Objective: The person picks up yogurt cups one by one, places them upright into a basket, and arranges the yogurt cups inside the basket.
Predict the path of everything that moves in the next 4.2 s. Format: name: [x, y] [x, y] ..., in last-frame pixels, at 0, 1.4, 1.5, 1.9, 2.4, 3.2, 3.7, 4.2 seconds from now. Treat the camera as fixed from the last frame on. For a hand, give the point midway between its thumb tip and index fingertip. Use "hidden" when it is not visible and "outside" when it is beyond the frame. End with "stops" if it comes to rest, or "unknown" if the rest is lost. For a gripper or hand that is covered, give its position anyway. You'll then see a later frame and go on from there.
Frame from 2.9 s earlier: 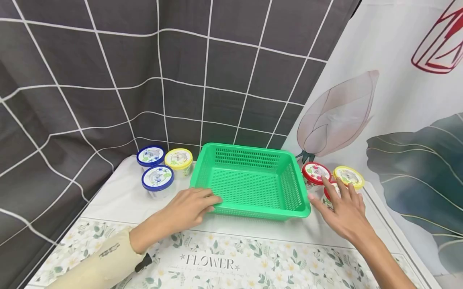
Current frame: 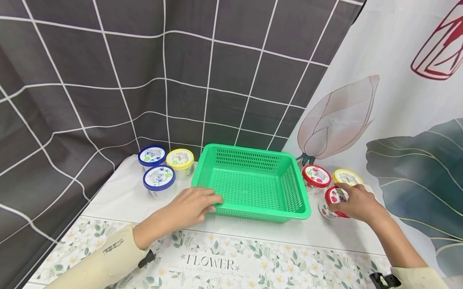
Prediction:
red-lidded yogurt cup: [336, 201] [337, 187] [336, 185] [332, 180] [324, 176] [310, 178] [304, 177] [300, 179]
right hand: [339, 198] [338, 183] [338, 181] [333, 177] [324, 173] [310, 175] [305, 174] [301, 177]

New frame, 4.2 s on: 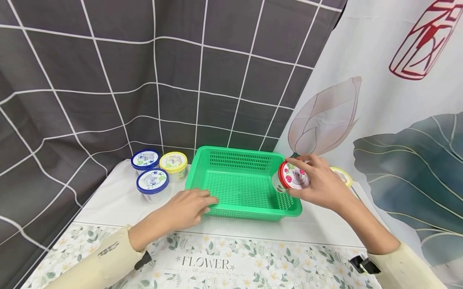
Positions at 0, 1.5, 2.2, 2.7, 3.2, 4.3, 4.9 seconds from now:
red-lidded yogurt cup: [291, 177] [276, 193] [274, 195] [271, 197] stops
right hand: [291, 175] [273, 191] [270, 195] [269, 198] [269, 199] [269, 197] [272, 195]

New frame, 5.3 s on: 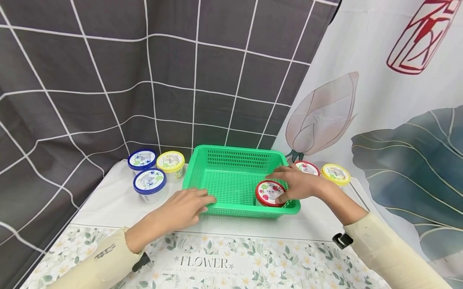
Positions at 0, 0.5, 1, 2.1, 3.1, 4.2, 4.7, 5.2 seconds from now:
right hand: [275, 191] [280, 187] [288, 184] [305, 180] [316, 179] [328, 175] [331, 171] [331, 171]

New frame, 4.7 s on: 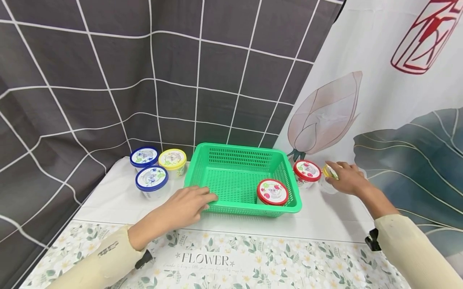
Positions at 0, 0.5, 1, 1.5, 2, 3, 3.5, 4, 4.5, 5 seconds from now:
yellow-lidded yogurt cup: [334, 176] [334, 177] [334, 177] [333, 177] [333, 177] [334, 178] [336, 176] [340, 173] [342, 168] [335, 161]
right hand: [332, 171] [332, 170] [332, 171] [330, 169] [330, 170] [332, 172] [335, 170] [339, 167] [342, 160] [334, 153]

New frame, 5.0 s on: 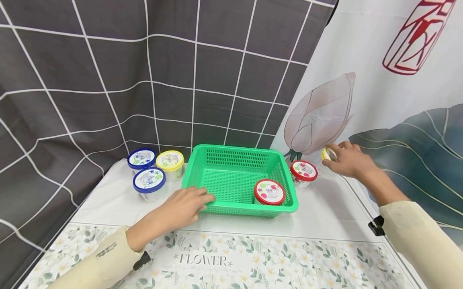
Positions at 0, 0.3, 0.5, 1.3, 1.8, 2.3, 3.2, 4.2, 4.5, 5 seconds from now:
yellow-lidded yogurt cup: [331, 161] [326, 158] [322, 157] [311, 155] [304, 152] [297, 150] [286, 147] [273, 153] [270, 156] [266, 162]
right hand: [330, 153] [324, 150] [322, 149] [309, 146] [304, 143] [297, 142] [285, 141] [271, 149] [268, 151] [263, 157]

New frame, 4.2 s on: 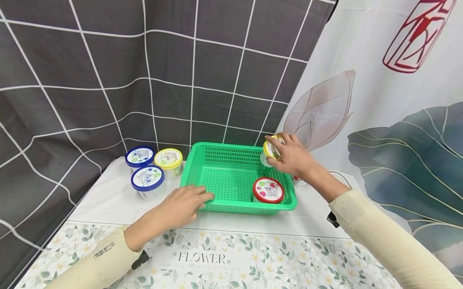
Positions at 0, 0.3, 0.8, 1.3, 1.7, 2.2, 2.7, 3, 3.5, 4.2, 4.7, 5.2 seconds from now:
yellow-lidded yogurt cup: [272, 151] [269, 154] [265, 160] [262, 164] stops
right hand: [270, 147] [267, 149] [262, 155] [258, 161] [259, 162] [258, 163] [257, 163] [256, 163] [255, 164] [255, 162] [255, 163] [258, 161]

